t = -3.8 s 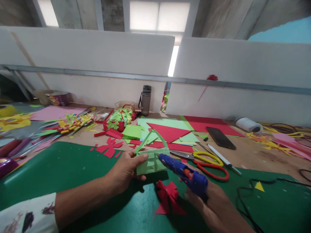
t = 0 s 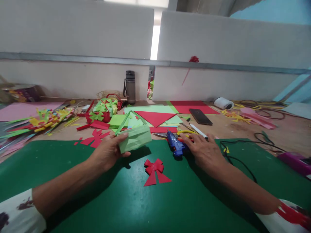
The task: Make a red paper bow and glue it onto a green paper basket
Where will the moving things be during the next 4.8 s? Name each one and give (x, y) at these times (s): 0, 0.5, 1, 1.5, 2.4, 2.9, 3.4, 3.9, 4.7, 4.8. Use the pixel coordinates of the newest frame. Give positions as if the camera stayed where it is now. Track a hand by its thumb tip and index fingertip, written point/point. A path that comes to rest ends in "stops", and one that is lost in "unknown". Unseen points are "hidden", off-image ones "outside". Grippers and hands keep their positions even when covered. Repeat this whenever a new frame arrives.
green paper basket: (135, 138) (132, 134) (133, 138) (134, 140) (135, 142) (134, 144) stops
red paper bow: (155, 170) (155, 170) (151, 175) (151, 176) (146, 162) (141, 142) (135, 143) (137, 143) stops
blue hot glue gun: (175, 144) (182, 145) stops
left hand: (129, 135)/(130, 131) (126, 131)/(127, 129) (129, 135)/(129, 132) (131, 137)/(130, 135) (132, 137)/(132, 136) (134, 138)/(135, 136) (132, 137)/(136, 136) (130, 141)/(136, 135) stops
right hand: (199, 147)/(180, 136) (163, 159)/(162, 165) (159, 166)/(161, 168) (156, 168)/(157, 167) (154, 151)/(152, 149) (150, 138)/(149, 134) (144, 138)/(141, 132) (146, 137)/(142, 133) (147, 137)/(145, 139) (147, 138)/(145, 140)

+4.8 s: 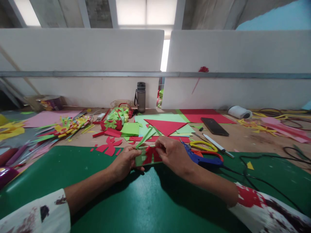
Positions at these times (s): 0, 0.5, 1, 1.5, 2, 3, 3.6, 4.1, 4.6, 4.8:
left hand: (145, 152)/(148, 146) (144, 151)/(148, 146) (144, 150)/(147, 145) (144, 151)/(148, 146) (144, 150)/(147, 146) (143, 149)/(148, 146) (144, 151)/(148, 146) (144, 150)/(148, 146) (139, 147)/(141, 145) (139, 146)/(140, 146)
right hand: (160, 148)/(158, 151) (164, 151)/(152, 149) (163, 150)/(150, 148) (162, 149)/(149, 147) (162, 149)/(149, 146) (158, 146)/(153, 146) (156, 145)/(155, 143) (157, 144)/(158, 145) (166, 137)/(164, 135) (173, 149)/(171, 153)

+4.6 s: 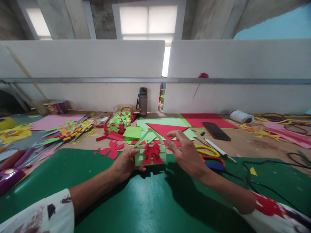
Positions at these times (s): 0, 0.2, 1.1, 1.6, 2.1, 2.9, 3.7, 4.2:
left hand: (141, 151)/(143, 149) (141, 150)/(142, 150) (142, 152)/(144, 149) (145, 153)/(146, 151) (141, 154)/(136, 152) (145, 160)/(138, 162) (145, 159)/(137, 160) (140, 155)/(137, 159)
right hand: (167, 141)/(166, 140) (174, 153)/(173, 157) (170, 163)/(169, 164) (167, 162)/(169, 163) (171, 159)/(173, 163) (170, 162)/(173, 166) (170, 160)/(173, 165) (168, 160)/(169, 165)

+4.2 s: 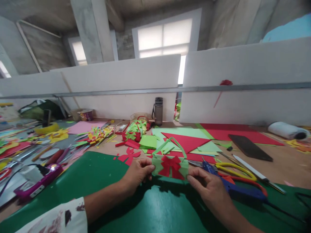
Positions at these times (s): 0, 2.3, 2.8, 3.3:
green paper basket: (170, 167) (164, 125) (163, 122) (163, 120)
red paper bow: (171, 166) (165, 126) (163, 123) (164, 122)
left hand: (157, 166)/(154, 170) (159, 123)/(158, 123) (158, 124)/(157, 123) (161, 132)/(159, 130)

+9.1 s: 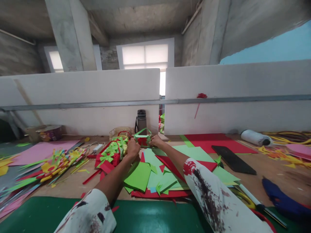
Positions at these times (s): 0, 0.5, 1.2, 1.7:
green paper basket: (142, 139) (146, 135) (146, 148) (148, 149)
red paper bow: (142, 141) (146, 136) (146, 149) (149, 153)
left hand: (138, 139)/(136, 137) (139, 137)/(137, 136) (140, 142)/(141, 141) (146, 145)/(144, 141)
right hand: (146, 138)/(147, 137) (151, 137)/(151, 137) (151, 147)/(151, 147) (149, 141)/(149, 139)

